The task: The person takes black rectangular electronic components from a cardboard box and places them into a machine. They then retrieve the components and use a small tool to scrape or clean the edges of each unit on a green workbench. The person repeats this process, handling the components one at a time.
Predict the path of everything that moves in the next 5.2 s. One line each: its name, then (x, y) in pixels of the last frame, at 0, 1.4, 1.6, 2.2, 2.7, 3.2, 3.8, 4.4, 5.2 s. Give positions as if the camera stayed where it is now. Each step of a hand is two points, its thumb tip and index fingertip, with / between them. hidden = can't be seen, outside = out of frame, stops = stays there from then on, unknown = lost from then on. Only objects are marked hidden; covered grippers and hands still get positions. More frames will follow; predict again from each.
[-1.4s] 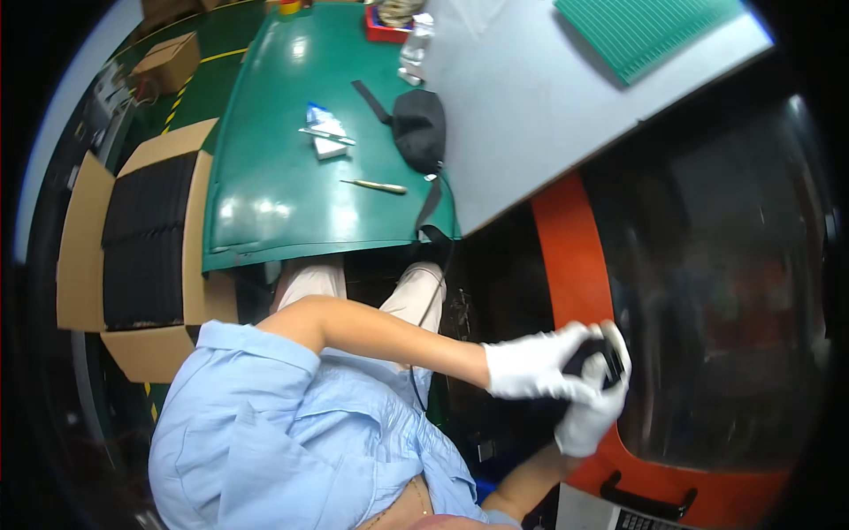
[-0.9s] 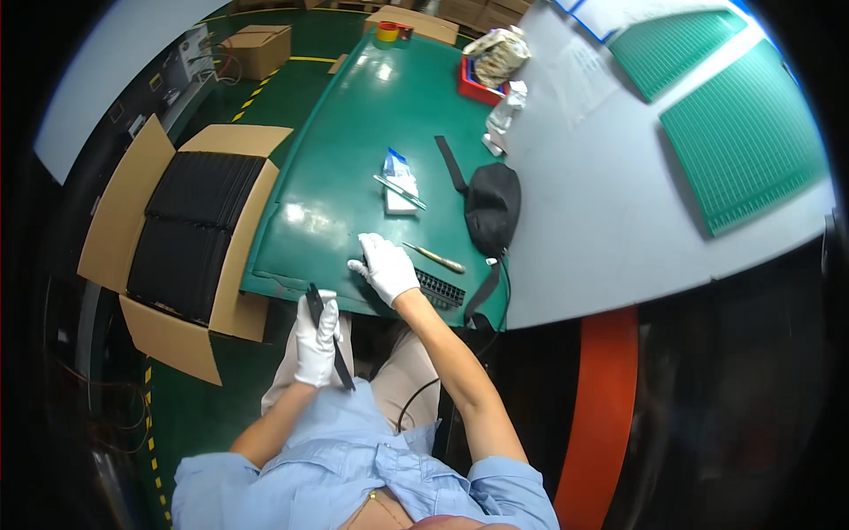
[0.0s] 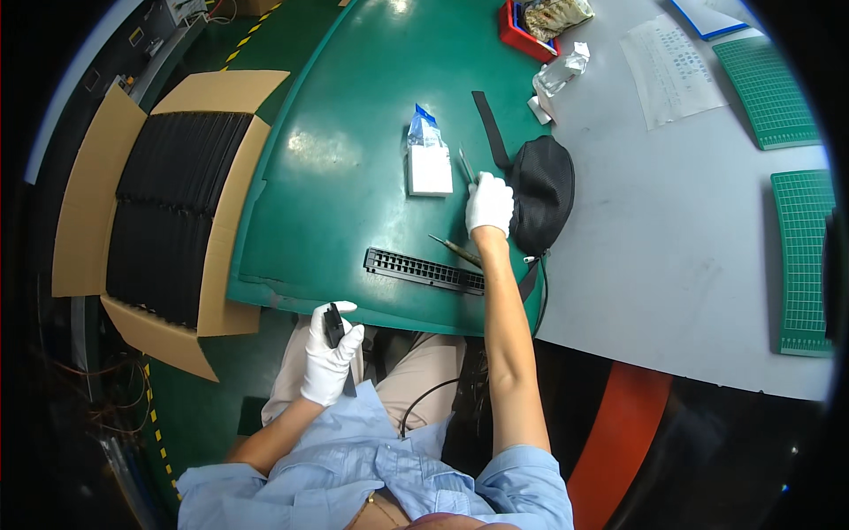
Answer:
long black plastic grille: (338, 342) (334, 341) (341, 350) (358, 375) (347, 377) (347, 377) (343, 378) (313, 342) (319, 341)
white sponge in blue and clear wrapper: (427, 156) (392, 293) (403, 300) (426, 314) (443, 315) (450, 339) (431, 256) (434, 151) (434, 151)
slim green utility knife: (468, 172) (462, 212) (462, 212) (462, 212) (462, 212) (462, 212) hidden hidden (432, 156)
left hand: (362, 326)/(349, 314) (367, 342)/(349, 325) (369, 352)/(352, 338) (380, 378)/(362, 363) (370, 378)/(356, 367) (370, 382)/(353, 371) (370, 377)/(354, 370) (339, 340)/(329, 340) (347, 340)/(335, 340)
right hand: (474, 186)/(480, 180) (406, 303)/(390, 299) (398, 332)/(398, 295) (394, 352)/(414, 308) (398, 357)/(422, 315) (390, 372)/(406, 326) (393, 308)/(415, 271) (451, 163)/(475, 150) (450, 172)/(444, 162)

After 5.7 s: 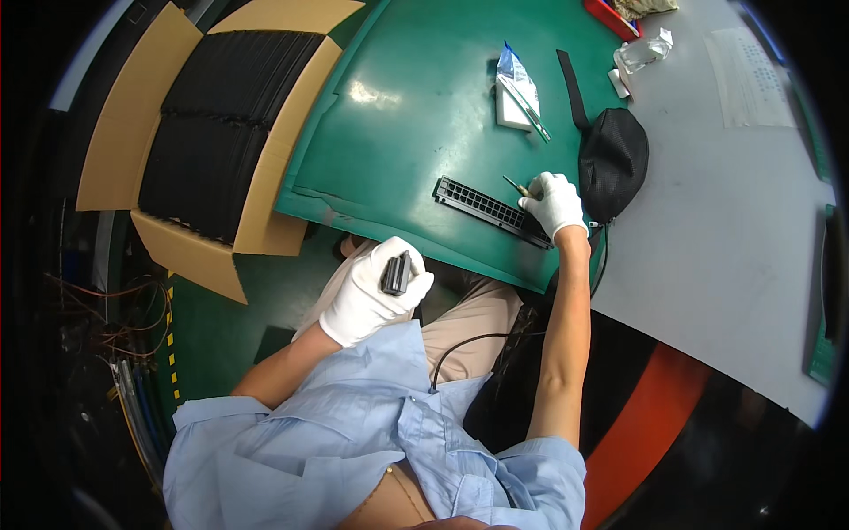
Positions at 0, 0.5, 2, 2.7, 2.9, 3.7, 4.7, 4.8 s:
long black plastic grille: (395, 274) (360, 281) (373, 310) (368, 304) (367, 319) (382, 362) (391, 317) (391, 331)
yellow-handled scraper tool: (528, 195) (526, 301) (377, 374) (377, 394) (375, 391) (418, 363) (421, 360) (430, 376)
left hand: (427, 278)/(414, 269) (434, 354)/(447, 347) (386, 286)/(398, 288) (381, 276)/(394, 283) (354, 286)/(386, 309) (364, 348)/(378, 379) (369, 261)/(410, 291) (370, 278)/(405, 331)
right hand: (522, 199)/(536, 194) (538, 242)/(524, 239) (392, 367)/(384, 363) (376, 394)/(381, 390) (378, 388)/(381, 386) (418, 352)/(426, 352) (389, 341)/(404, 293) (426, 336)/(435, 312)

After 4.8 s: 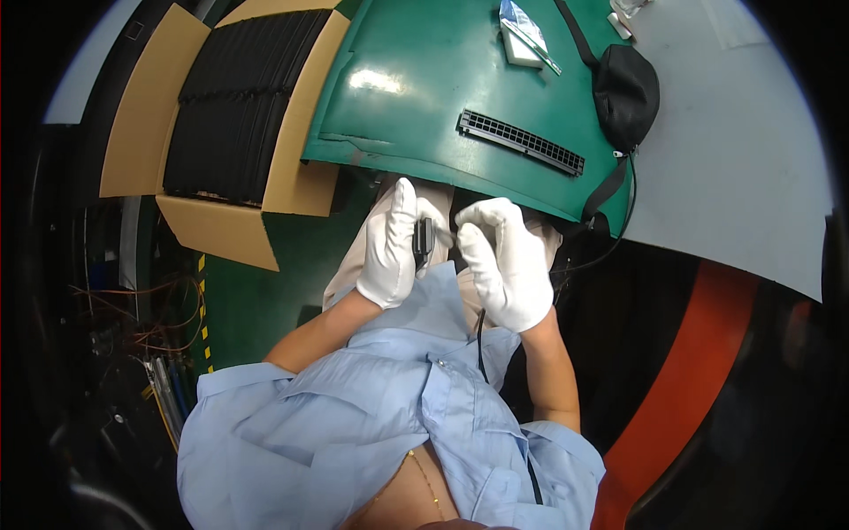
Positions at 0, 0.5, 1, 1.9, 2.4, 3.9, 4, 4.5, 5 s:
long black plastic grille: (423, 240) (430, 270) (431, 280) (382, 190) (399, 209) (414, 284) (415, 274) (418, 254) (423, 270)
yellow-handled scraper tool: (467, 241) (457, 276) (459, 261) (429, 287) (417, 276) (470, 209) (494, 197) (458, 247) (456, 298)
left hand: (397, 181)/(439, 244) (407, 206)/(431, 276) (401, 218)/(442, 279) (389, 144)/(405, 153) (413, 159)/(427, 175) (403, 274)/(425, 292) (397, 267)/(414, 271) (393, 197)/(420, 254) (409, 211)/(421, 272)
right hand: (460, 235)/(468, 213) (476, 285)/(465, 273) (470, 268)/(470, 259) (395, 299)/(414, 246) (431, 281)/(424, 275) (480, 215)/(480, 214) (487, 196)/(484, 183) (447, 250)/(457, 221) (466, 303)/(457, 292)

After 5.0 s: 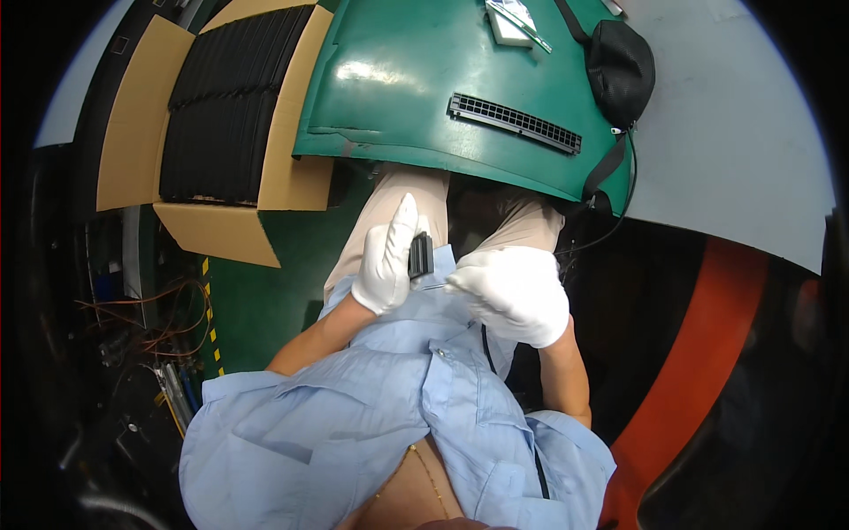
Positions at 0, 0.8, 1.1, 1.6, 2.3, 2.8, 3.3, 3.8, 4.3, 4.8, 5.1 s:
long black plastic grille: (421, 256) (382, 182) (393, 132) (375, 82) stops
long black plastic grille: (516, 122) (516, 122) (516, 122) (516, 122) (458, 183) (469, 143) (381, 177) (389, 186) (394, 188) (392, 188) (400, 219)
yellow-handled scraper tool: (455, 284) (430, 216) (436, 179) (513, 124) (559, 234) (510, 252) (434, 285) (427, 238) (412, 258) (410, 284) (420, 260)
left hand: (401, 196)/(418, 258) (318, 110)/(371, 124) (402, 96)/(400, 104) (385, 51)/(369, 33) (463, 191)/(472, 160) (408, 145)/(368, 91) (392, 138)/(414, 147) (402, 149)/(423, 161) (409, 151)/(426, 163) (390, 145)/(425, 167) (375, 183)/(413, 219)
right hand: (466, 288)/(456, 276) (390, 235)/(397, 218) (408, 181)/(415, 168) (513, 126)/(514, 108) (513, 207)/(494, 210) (469, 216)/(487, 204) (427, 273)/(407, 283) (425, 244)/(434, 237) (425, 260)/(430, 254) (411, 286)/(425, 278) (428, 260)/(443, 261)

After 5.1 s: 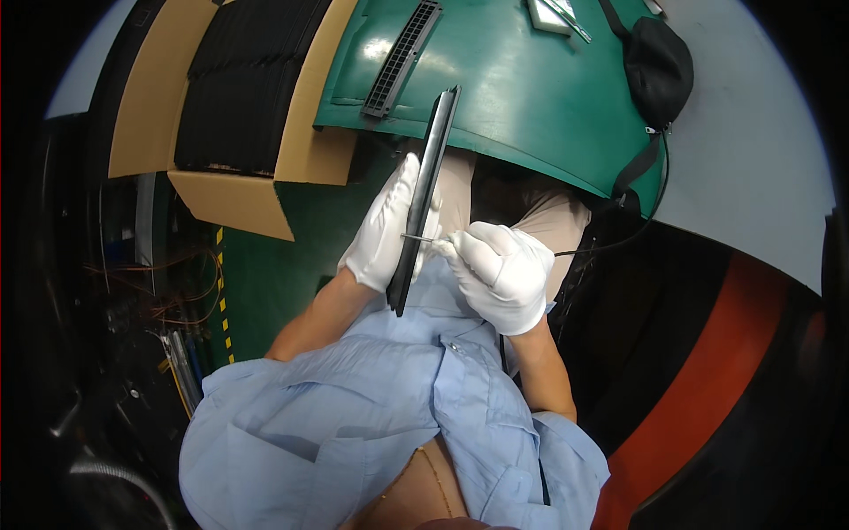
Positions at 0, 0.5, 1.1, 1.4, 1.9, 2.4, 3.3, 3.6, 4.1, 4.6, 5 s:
long black plastic grille: (423, 199) (438, 243) (446, 236) (447, 201) (456, 234) (458, 232) (471, 258) (485, 223) (408, 158) (418, 166) (415, 161)
yellow-handled scraper tool: (440, 244) (523, 205) (586, 160) (502, 208) (499, 218) (513, 261) (551, 261) (592, 303) (466, 245) (431, 255) (433, 281)
left hand: (398, 159)/(436, 200) (412, 212)/(436, 267) (423, 221)/(442, 253) (430, 147)/(466, 169) (423, 162)/(456, 238) (425, 167)/(450, 242) (486, 225)/(501, 215) (488, 159)/(470, 46) (417, 101)/(448, 109) (435, 109)/(461, 127) (423, 102)/(448, 128)
right hand: (449, 245)/(465, 248) (487, 205)/(513, 220) (519, 161)/(529, 149) (427, 206)/(443, 160) (502, 228)/(492, 213) (502, 276)/(494, 254) (474, 247)/(501, 251) (497, 259)/(505, 243) (449, 242)/(468, 219) (447, 256)/(447, 247) (443, 286)/(443, 278)

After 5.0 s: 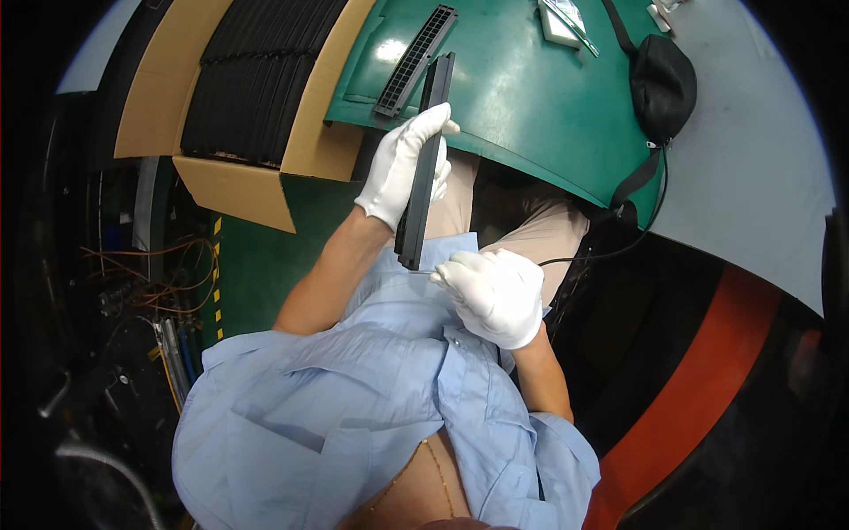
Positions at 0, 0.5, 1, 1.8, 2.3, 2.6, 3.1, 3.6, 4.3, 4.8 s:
long black plastic grille: (414, 60) (414, 60) (414, 60) (414, 60) (414, 60) (414, 60) (414, 60) (414, 60) (427, 61) (463, 162)
long black plastic grille: (424, 163) (435, 240) (453, 255) (455, 232) (462, 243) (460, 252) (364, 181) (411, 175) (487, 177) (488, 168)
yellow-handled scraper tool: (442, 274) (463, 239) (522, 160) (486, 221) (491, 261) (490, 229) (589, 112) (613, 111) stops
left hand: (435, 108)/(456, 134) (420, 189)/(435, 244) (439, 215)/(440, 265) (443, 164)/(458, 232) (457, 179)/(463, 247) (449, 174)/(461, 255) (290, 83)/(295, 139) (369, 74)/(362, 122) (430, 84)/(406, 60) (449, 139)/(471, 135)
right hand: (443, 285)/(445, 278) (475, 255)/(468, 244) (521, 169)/(524, 160) (491, 226)/(491, 215) (493, 271)/(496, 258) (499, 243)/(490, 225) (564, 101)/(561, 94) (426, 223)/(417, 217) (489, 197)/(480, 202) (521, 173)/(475, 181)

